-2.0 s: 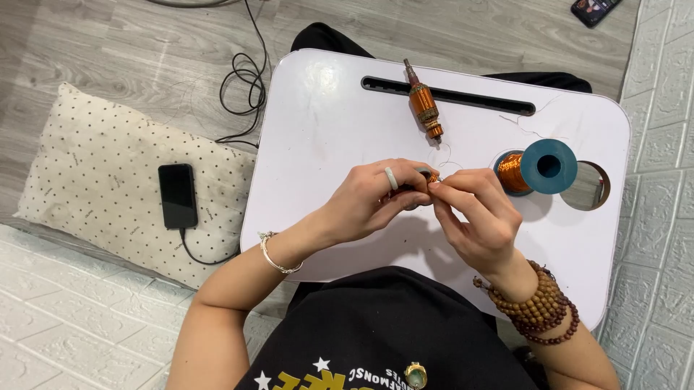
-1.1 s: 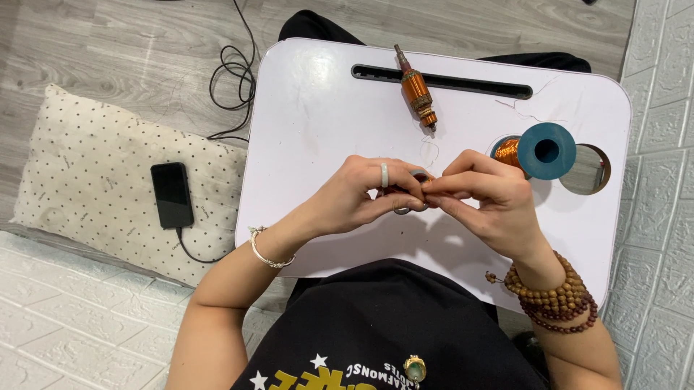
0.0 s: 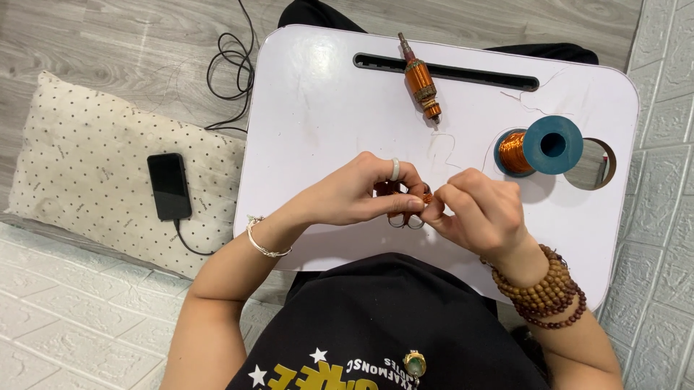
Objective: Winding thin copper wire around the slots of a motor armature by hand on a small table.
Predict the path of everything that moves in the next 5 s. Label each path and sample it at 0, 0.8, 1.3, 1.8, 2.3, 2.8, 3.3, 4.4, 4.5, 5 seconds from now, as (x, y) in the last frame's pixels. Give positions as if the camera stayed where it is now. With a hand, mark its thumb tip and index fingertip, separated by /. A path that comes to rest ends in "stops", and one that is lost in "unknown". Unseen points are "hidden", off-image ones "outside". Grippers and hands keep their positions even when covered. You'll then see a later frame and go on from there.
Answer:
star-shaped armature core with copper windings: (410, 203) (415, 200) (420, 214) (404, 136) (395, 146) (414, 166) (399, 130) (391, 119) (395, 120) (411, 226)
cylindrical copper-wound rotor with shaft: (420, 80) (420, 80) (420, 80) (420, 80) (420, 80) (421, 84) (429, 117) (491, 173) (488, 170) (463, 190)
thin copper wire strand: (442, 152) (452, 145) (461, 135) (416, 165) hidden hidden hidden (400, 158) (402, 159) (408, 163)
left hand: (423, 205)/(415, 207) (408, 197)/(432, 171) (408, 215)/(433, 189) (393, 147)/(394, 103) (395, 159)/(408, 129) (403, 171)/(415, 132) (395, 144)/(398, 111) (390, 140)/(388, 92) (391, 140)/(391, 92) (397, 229)/(429, 194)
right hand: (440, 181)/(440, 193) (449, 161)/(446, 169) (458, 161)/(451, 173) (420, 167)/(418, 167) (419, 179)/(420, 185) (415, 178)/(411, 188) (406, 181)/(399, 177) (412, 179)/(400, 173) (412, 180)/(400, 174) (456, 165)/(442, 169)

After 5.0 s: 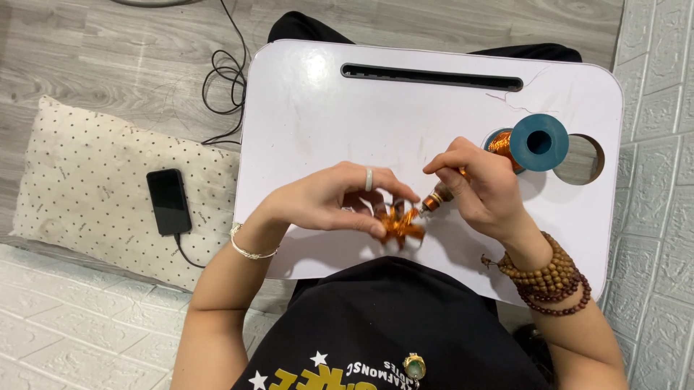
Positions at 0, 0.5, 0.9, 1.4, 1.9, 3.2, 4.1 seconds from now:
star-shaped armature core with copper windings: (399, 226) (387, 131) (395, 184) (370, 151) (398, 210) (388, 135) (384, 157)
cylindrical copper-wound rotor with shaft: (447, 188) (484, 194) (503, 193) (482, 188) (480, 168) (482, 182) (480, 181)
left hand: (385, 230)/(415, 194) (387, 155)/(375, 106) (395, 197)/(411, 163) (359, 168)/(371, 116) (389, 217)/(410, 186) (388, 157)/(376, 111) (383, 174)/(396, 141)
right hand: (440, 165)/(427, 170) (404, 182)/(399, 195) (410, 187)/(406, 193) (402, 190)/(395, 193) (414, 191)/(408, 192) (402, 185)/(396, 190) (401, 190)/(395, 185)

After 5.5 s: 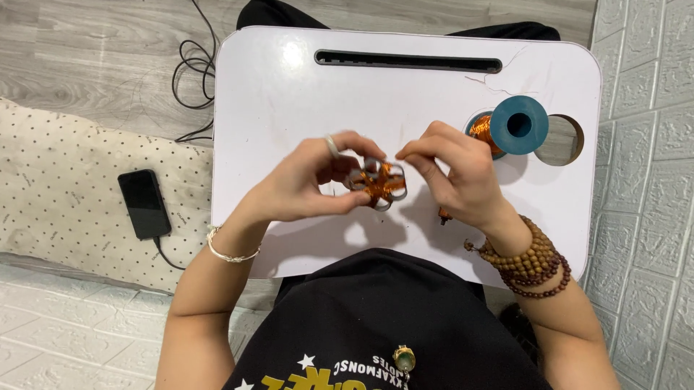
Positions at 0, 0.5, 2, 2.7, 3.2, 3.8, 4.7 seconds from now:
star-shaped armature core with copper windings: (378, 184) (377, 190) (357, 114) (368, 187) (378, 208) (384, 191) (374, 165)
cylindrical copper-wound rotor with shaft: (445, 213) hidden (448, 158) (429, 182) (450, 176) (468, 207) (460, 167)
thin copper wire strand: hidden hidden (377, 148) (403, 156) (422, 162) (397, 162) hidden
left hand: (366, 195)/(383, 156) (368, 203)/(385, 165) (358, 135)/(341, 87) (358, 198)/(375, 155) (365, 222)/(385, 193) (371, 201)/(390, 163) (372, 180)/(383, 148)
right hand: (408, 150)/(399, 156) (394, 162)/(386, 166) (378, 166)/(371, 173) (395, 169)/(386, 178) (466, 120)/(457, 128) (405, 138)/(403, 152) (381, 179)/(376, 186)

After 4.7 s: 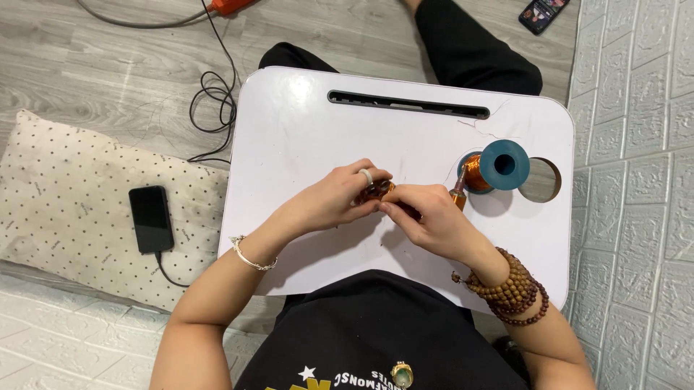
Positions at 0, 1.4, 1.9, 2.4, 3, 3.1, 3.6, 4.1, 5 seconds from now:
star-shaped armature core with copper windings: (377, 191) (381, 205) (381, 174) (377, 188) (364, 139) (362, 156) (387, 213) (366, 144) (374, 155)
cylindrical copper-wound rotor with shaft: (458, 196) (419, 214) (425, 241) (442, 268) (424, 268) (413, 263) (392, 261) (381, 256) (374, 248)
left hand: (375, 204)/(386, 175) (373, 212)/(390, 182) (375, 190)/(376, 147) (372, 198)/(382, 170) (366, 156)/(353, 117) (368, 171)/(371, 136) (376, 212)/(392, 183) (368, 156)/(362, 121) (371, 169)/(367, 133)
right hand: (385, 203)/(380, 209) (400, 185)/(394, 189) (387, 200)/(388, 212) (395, 195)/(386, 200) (382, 187)/(373, 194) (378, 193)/(372, 196) (402, 178)/(394, 182) (384, 194)/(376, 195) (385, 199)/(376, 202)

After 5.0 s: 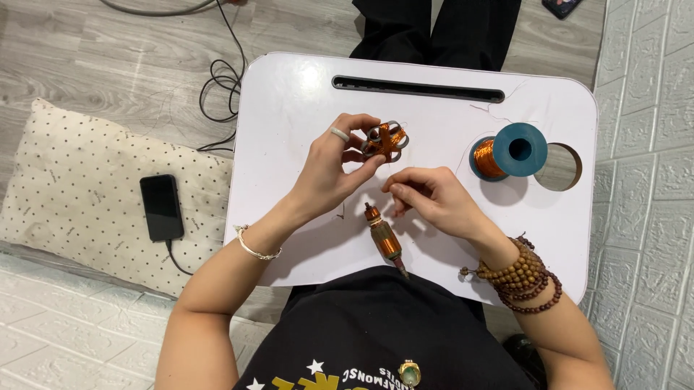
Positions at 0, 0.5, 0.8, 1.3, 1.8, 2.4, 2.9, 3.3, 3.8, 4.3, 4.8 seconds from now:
star-shaped armature core with copper windings: (385, 142) (397, 202) (383, 150) (397, 192) (381, 138) (389, 145) (386, 144) (404, 217) (387, 140) (407, 211) (384, 154)
cylindrical copper-wound rotor with shaft: (384, 238) (378, 233) (365, 237) (381, 228) (374, 219) (362, 211) (356, 211) (355, 210) (352, 206) (358, 215) (362, 207)
thin copper wire strand: hidden hidden hidden hidden (385, 175) (394, 174) (397, 185) (423, 192) (425, 188) (428, 183) (401, 180)
left hand: (382, 156)/(377, 119) (385, 204)/(405, 177) (377, 164)/(379, 126) (387, 203)/(404, 169) (380, 156)/(378, 114) (383, 164)/(380, 117) (384, 157)/(378, 119) (390, 225)/(414, 193) (382, 157)/(372, 112) (395, 218)/(415, 182) (382, 170)/(391, 130)
right hand: (396, 188)/(386, 191) (425, 167)/(418, 170) (387, 193)/(381, 200) (414, 164)/(411, 178) (392, 190)/(386, 196) (398, 188)/(393, 197) (404, 194)/(396, 206) (428, 174)/(421, 184) (398, 192)/(392, 203) (439, 163)/(433, 170) (416, 189)/(411, 197)

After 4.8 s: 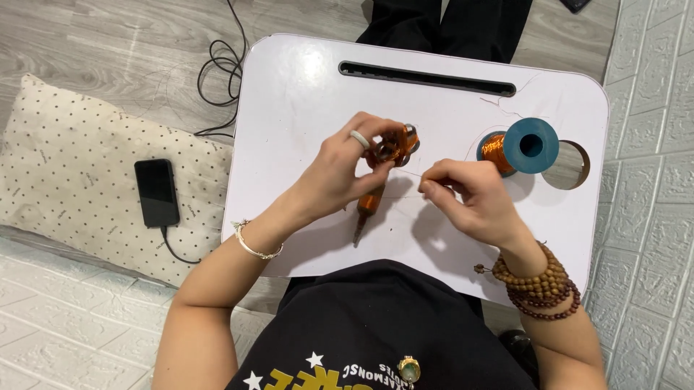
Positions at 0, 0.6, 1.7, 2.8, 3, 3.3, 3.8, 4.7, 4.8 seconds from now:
star-shaped armature core with copper windings: (395, 145) (400, 130) (392, 122) (389, 127) (394, 166) (414, 176) (392, 147) (407, 186) (412, 197)
cylindrical copper-wound rotor with shaft: (370, 199) (376, 186) (352, 201) (354, 211) (360, 223) (363, 227) (360, 231) (367, 240) (367, 240)
left hand: (391, 163)/(403, 120) (389, 151)/(386, 101) (390, 146)/(385, 92) (386, 145)/(390, 94) (386, 191)/(415, 148) (396, 197)/(417, 148) (389, 171)/(391, 112) (401, 196)/(423, 158) (400, 207)/(426, 169)
right hand: (425, 183)/(420, 191) (406, 184)/(397, 193) (411, 180)/(400, 183) (430, 177)/(417, 186) (434, 169)/(426, 170) (427, 165)/(414, 160) (407, 188)/(395, 191) (428, 173)/(416, 180) (433, 170)/(422, 174)

